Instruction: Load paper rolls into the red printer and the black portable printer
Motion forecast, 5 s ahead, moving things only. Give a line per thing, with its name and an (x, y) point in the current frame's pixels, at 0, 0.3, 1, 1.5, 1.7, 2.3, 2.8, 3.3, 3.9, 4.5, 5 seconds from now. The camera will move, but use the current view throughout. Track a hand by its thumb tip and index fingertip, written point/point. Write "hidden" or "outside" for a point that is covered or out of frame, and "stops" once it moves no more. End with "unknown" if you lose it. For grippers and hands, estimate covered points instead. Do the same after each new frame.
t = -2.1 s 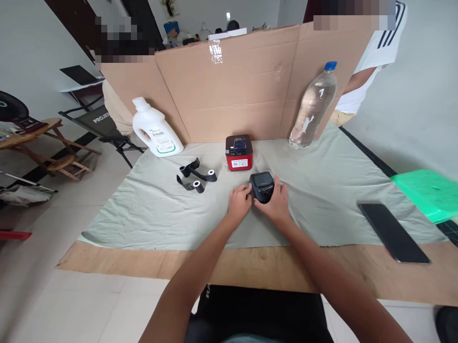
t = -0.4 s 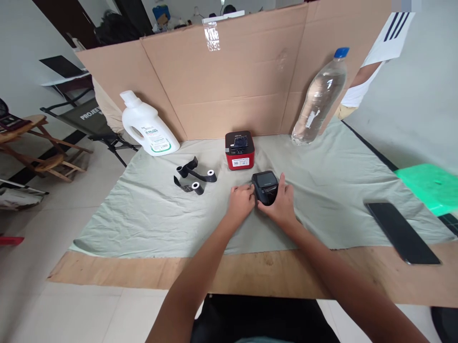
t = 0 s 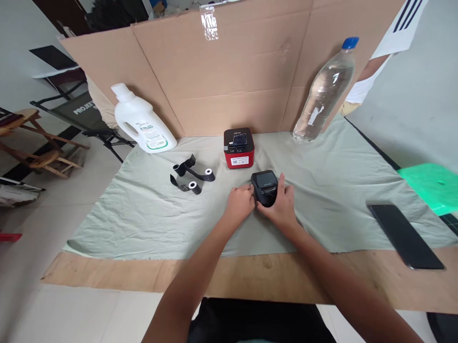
black paper roll with white core: hidden hidden hidden hidden hidden hidden hidden (257, 168) (152, 200) (152, 200) (164, 195)
left hand: (250, 195)/(254, 189) (250, 197)/(255, 188) (252, 191)/(258, 189) (250, 192)/(255, 180) (249, 192)/(254, 176) (252, 180)/(256, 169) (261, 181)/(264, 176) (255, 175)/(255, 167) (161, 202)/(155, 198) (163, 202)/(160, 195) (171, 200)/(165, 194)
right hand: (258, 200)/(284, 172) (259, 201)/(282, 172) (260, 200)/(282, 173) (259, 200)/(282, 173) (259, 200)/(282, 172) (256, 201)/(285, 174) (257, 201)/(289, 173) (271, 193)/(293, 172) (277, 189)/(290, 172) (277, 189)/(289, 173) (273, 191)/(289, 173)

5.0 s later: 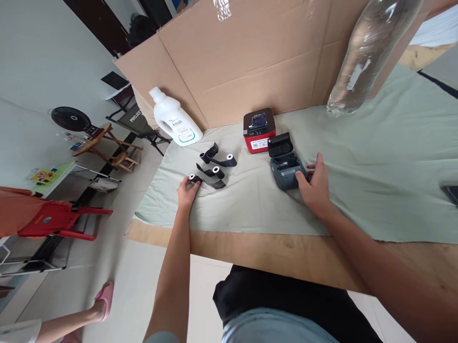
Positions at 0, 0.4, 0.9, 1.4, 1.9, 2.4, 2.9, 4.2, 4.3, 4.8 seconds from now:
black portable printer: (287, 170) (286, 168) (287, 176) (287, 176) (287, 176) (287, 172) (288, 173) (302, 130) (293, 128) (291, 131)
black paper roll with white core: (230, 160) (229, 158) (274, 159) (282, 157) (281, 160) (284, 161) hidden hidden hidden hidden
left hand: (199, 184)/(194, 179) (228, 164)/(224, 158) (277, 162)/(271, 160) (306, 198)/(294, 179) (303, 194)/(296, 179) (305, 198)/(303, 192) (306, 202)/(305, 196) (328, 235)/(339, 224) (304, 201)/(317, 199) (253, 149)/(248, 136)
right hand: (297, 172)/(318, 151) (299, 172)/(316, 153) (283, 163)/(272, 155) (289, 156)/(279, 154) (288, 160)/(284, 154) (287, 145)/(283, 138) (286, 162)/(284, 156) (293, 139)/(306, 115) (285, 144)/(292, 118) (258, 150)/(271, 125)

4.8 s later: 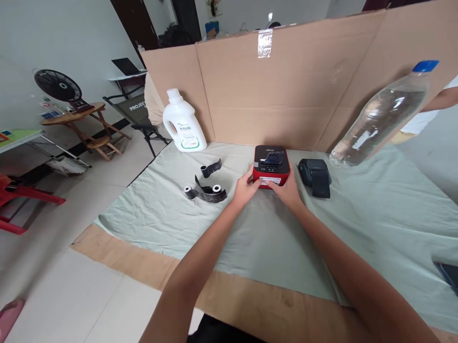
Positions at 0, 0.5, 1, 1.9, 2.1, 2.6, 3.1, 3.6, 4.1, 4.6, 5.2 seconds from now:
red printer with black lid: (271, 167) (280, 199) (278, 198) (278, 199) (279, 199) (279, 198) (278, 202) (274, 200) (270, 193) stops
black paper roll with white core: (217, 191) (217, 191) (217, 191) (217, 191) (217, 191) (217, 191) (217, 191) (217, 191) (217, 191) (217, 191) (217, 173)
black paper roll with white core: hidden hidden hidden hidden hidden hidden (274, 188) (282, 170) (219, 169) (225, 179) (225, 180)
left hand: (263, 179)/(260, 164) (255, 211)/(258, 196) (250, 208)/(262, 202) (251, 208)/(263, 205) (253, 210)/(265, 205) (252, 211)/(266, 204) (252, 211)/(266, 204) (253, 210)/(266, 201) (254, 211)/(265, 205) (254, 208)/(263, 209) (252, 209)/(265, 203)
right hand: (267, 181)/(284, 160) (272, 220)/(300, 194) (274, 221)/(304, 197) (284, 222)/(297, 197) (288, 218)/(300, 192) (298, 179)/(291, 180) (277, 196)/(275, 195) (272, 177)/(275, 168) (216, 168)/(220, 166) (221, 180)/(222, 174) (214, 181)/(219, 178)

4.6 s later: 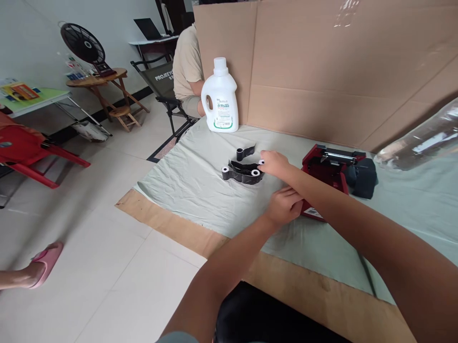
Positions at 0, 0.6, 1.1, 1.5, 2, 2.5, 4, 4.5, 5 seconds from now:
black portable printer: (362, 177) (362, 177) (362, 177) (362, 177) (362, 177) (362, 177) (362, 177) (362, 177) (372, 170)
red printer with black lid: (324, 183) (327, 186) (340, 187) (340, 187) (340, 186) (340, 189) (332, 193) (333, 162) (325, 154)
black paper roll with white core: (255, 174) (268, 157) (347, 182) (319, 180) (321, 181) (328, 193) hidden hidden hidden
left hand: (297, 198)/(307, 200) (296, 198)/(313, 195) (321, 219)/(332, 212) (320, 215)/(331, 215) (317, 215)/(327, 215) (314, 215)/(323, 218) (309, 185)/(306, 169) unknown
right hand: (260, 165)/(260, 159) (263, 165)/(269, 163) (345, 188)/(343, 182) (323, 183)/(314, 178) (320, 184)/(312, 175) (356, 157)/(345, 149) (350, 192)/(347, 172) (329, 180)/(349, 157) (337, 169)/(350, 153)

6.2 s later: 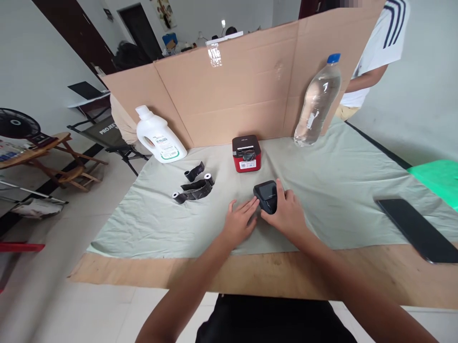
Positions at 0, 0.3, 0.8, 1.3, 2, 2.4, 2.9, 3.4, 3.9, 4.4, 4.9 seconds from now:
black portable printer: (267, 196) (268, 198) (272, 202) (272, 200) (272, 202) (272, 203) (270, 201) (275, 208) (273, 204) stops
black paper roll with white core: hidden hidden hidden hidden hidden hidden (267, 194) (270, 193) (232, 188) (179, 206) (181, 208)
black paper roll with white core: (177, 197) (177, 197) (177, 197) (177, 197) (177, 197) (177, 197) (177, 197) (177, 197) (177, 197) (177, 197) (178, 188)
left hand: (254, 218)/(261, 202) (254, 216)/(261, 203) (258, 203)/(257, 209) (256, 203)/(256, 208) (256, 204)/(258, 208) (256, 197)/(255, 192) (250, 182)/(252, 193) (268, 198)/(269, 198) (235, 193)/(235, 185) (182, 209)/(175, 201) (186, 189)/(183, 183)
right hand: (265, 209)/(278, 180) (263, 212)/(278, 183) (274, 200)/(275, 185) (274, 200)/(275, 185) (276, 197)/(275, 186) (278, 194)/(274, 186) (279, 194)/(273, 187) (281, 192)/(273, 188) stops

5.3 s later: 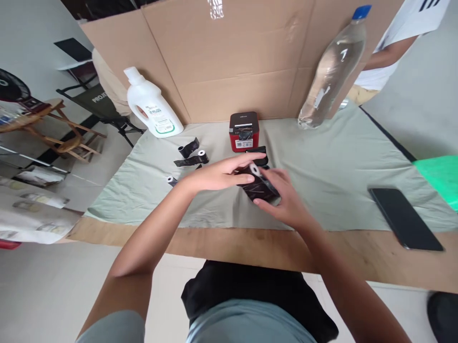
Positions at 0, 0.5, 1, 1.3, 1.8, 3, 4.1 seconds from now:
black portable printer: (259, 186) (259, 186) (259, 186) (259, 186) (269, 182) (274, 174) (270, 176)
black paper roll with white core: (254, 171) (262, 171) (263, 174) (264, 176) (264, 176) (264, 176) hidden
left hand: (253, 177)/(261, 159) (265, 171)/(268, 166) (263, 172)/(261, 173) (251, 169)/(248, 162) (256, 167)/(256, 161) (282, 198)/(280, 211) (280, 207)/(283, 219)
right hand: (259, 196)/(260, 174) (272, 204)/(280, 192) (271, 205)/(278, 194) (285, 182)/(282, 178) (280, 166)/(272, 159) (289, 162)/(276, 163) (284, 166)/(280, 165)

